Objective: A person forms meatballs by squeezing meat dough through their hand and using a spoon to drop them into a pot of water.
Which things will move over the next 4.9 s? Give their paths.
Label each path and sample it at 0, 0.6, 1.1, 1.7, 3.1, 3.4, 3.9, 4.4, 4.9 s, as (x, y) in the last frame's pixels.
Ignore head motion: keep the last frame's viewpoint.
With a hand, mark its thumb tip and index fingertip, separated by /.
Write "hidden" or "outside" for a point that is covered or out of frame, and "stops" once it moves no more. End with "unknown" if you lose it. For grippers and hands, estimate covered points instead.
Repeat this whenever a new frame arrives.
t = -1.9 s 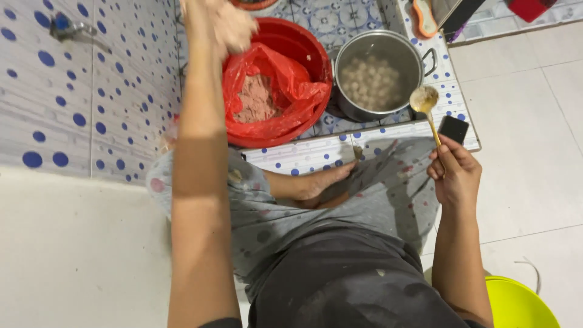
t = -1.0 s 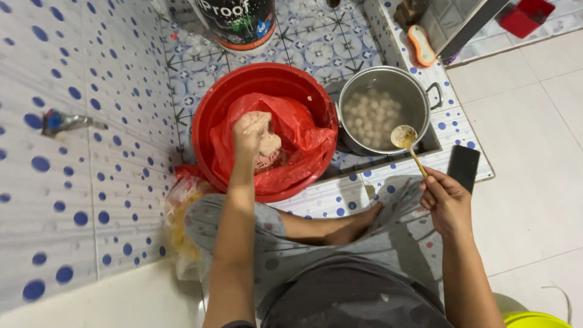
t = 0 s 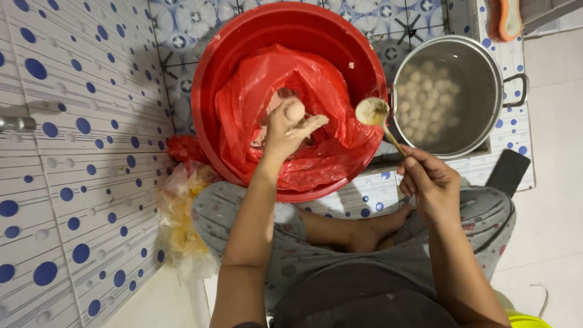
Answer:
gold metal spoon: (384, 129) (324, 113) (336, 136) (444, 100) (403, 121) (400, 124) (397, 123) (383, 118) (316, 126)
meatball: (294, 111) (294, 115) (321, 124) hidden hidden hidden hidden hidden hidden
left hand: (300, 106)/(297, 112) (306, 117)/(300, 115) (301, 128)/(300, 124) (298, 150)/(295, 137) (308, 118)/(300, 107) (318, 126)/(305, 127) (320, 129)/(305, 126) (318, 121)/(309, 109) (310, 129)/(308, 125)
right hand: (408, 160)/(403, 145) (357, 146)/(345, 133) (366, 156)/(357, 149) (452, 125)/(449, 117) (423, 149)/(419, 138) (421, 153)/(416, 142) (420, 152)/(414, 141) (406, 150)/(400, 138) (348, 154)/(335, 144)

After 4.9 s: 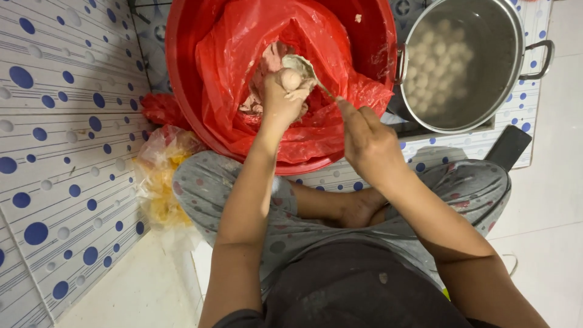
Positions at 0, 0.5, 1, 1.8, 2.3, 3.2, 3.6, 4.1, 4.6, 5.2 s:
gold metal spoon: (317, 82) (399, 82) (470, 53) (418, 79) (426, 74) (426, 73) (427, 73) (413, 72) (315, 83) (426, 71)
meatball: (290, 79) (385, 60) hidden hidden hidden hidden hidden hidden hidden hidden
meatball: hidden hidden hidden hidden hidden (281, 82) (285, 83) (286, 82) (288, 83) (410, 52)
left hand: (307, 88)/(304, 83) (293, 90)/(286, 87) (281, 105)/(273, 104) (299, 74)/(284, 74) (301, 86)/(307, 74) (304, 86)/(294, 91) (309, 85)/(304, 76) (309, 81)/(307, 78) (308, 94)/(301, 96) (298, 86)/(295, 86)
right hand: (351, 119)/(338, 106) (419, 113)/(414, 102) (475, 83)/(474, 72) (435, 113)/(430, 101) (441, 111)/(437, 99) (441, 110)/(437, 98) (441, 110)/(437, 98) (432, 113)/(430, 97) (356, 119)/(342, 109) (443, 105)/(438, 95)

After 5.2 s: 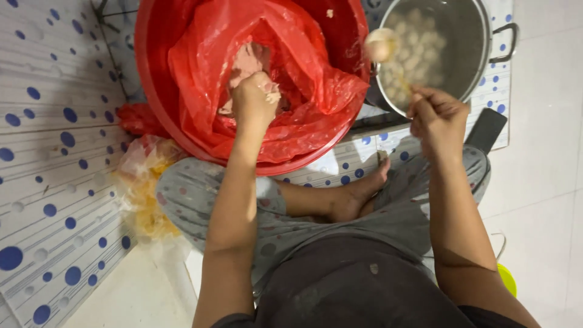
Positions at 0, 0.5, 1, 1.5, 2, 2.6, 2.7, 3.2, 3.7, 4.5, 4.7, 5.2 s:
gold metal spoon: (394, 66) (404, 46) (302, 115) (347, 92) (333, 112) (338, 104) (338, 103) (335, 92) (291, 95) (422, 66) (399, 57) (308, 116)
pink meat dough: (252, 80) (255, 85) (253, 82) (252, 88) (259, 94) (261, 94) (260, 98) (261, 94) (260, 96) (255, 90) (261, 96) (256, 89)
meatball: hidden hidden hidden (243, 81) (257, 87) (266, 88) (264, 89) (268, 88) (272, 87) hidden hidden hidden
left hand: (274, 88)/(271, 89) (281, 83)/(265, 94) (306, 88)/(292, 71) (264, 74)/(256, 85) (277, 82)/(270, 81) (286, 92)/(275, 84) (286, 94)/(276, 86) (283, 96)/(279, 92) (287, 93)/(285, 91) (283, 86)/(274, 95) (288, 79)/(271, 94) (310, 89)/(302, 80)
right hand: (413, 97)/(409, 88) (413, 87)/(410, 78) (326, 129)/(315, 124) (368, 115)/(360, 107) (366, 131)/(356, 124) (369, 128)/(360, 117) (370, 127)/(361, 116) (368, 121)/(358, 109) (326, 126)/(313, 114) (424, 91)/(423, 83) (408, 98)/(403, 92) (338, 134)/(328, 126)

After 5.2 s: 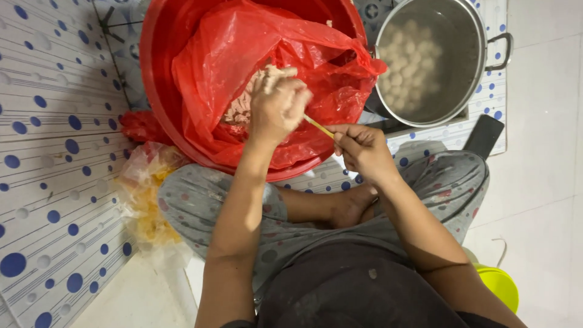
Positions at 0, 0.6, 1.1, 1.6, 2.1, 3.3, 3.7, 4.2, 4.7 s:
gold metal spoon: (308, 119) (338, 107) (347, 99) (347, 99) (337, 94) (407, 84) (352, 92) (311, 116) (340, 101)
pink meat dough: (257, 93) (261, 101) (262, 106) (262, 107) (262, 107) (256, 98) (264, 100) (255, 99) (259, 99)
meatball: hidden hidden (265, 99) (266, 97) (269, 98) (397, 74) hidden hidden hidden
left hand: (310, 93)/(302, 84) (289, 92)/(277, 87) (301, 102)/(286, 100) (290, 96)/(282, 101) (299, 96)/(286, 89) (279, 94)/(271, 103) (280, 88)/(264, 80) (288, 80)/(280, 77) (277, 86)/(266, 93)
right hand: (337, 136)/(328, 129) (365, 132)/(357, 123) (373, 126)/(365, 116) (372, 126)/(364, 115) (366, 124)/(358, 111) (420, 104)/(417, 96) (376, 124)/(368, 123) (341, 135)/(333, 128) (369, 126)/(360, 117)

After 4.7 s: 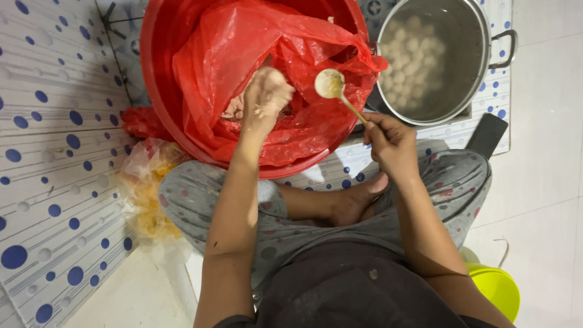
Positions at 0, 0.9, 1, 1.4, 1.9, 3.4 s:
gold metal spoon: (343, 98) (343, 96) (342, 95) (342, 90) (298, 91) (313, 116)
left hand: (280, 83)/(268, 90) (276, 89)/(267, 95) (278, 90)/(269, 96) (280, 94)/(272, 100) (291, 101)/(283, 105) (310, 93)/(305, 89)
right hand: (371, 124)/(362, 115) (372, 122)/(363, 112) (371, 121)/(363, 112) (371, 118)/(362, 108) (335, 128)/(321, 115) (338, 130)/(329, 127)

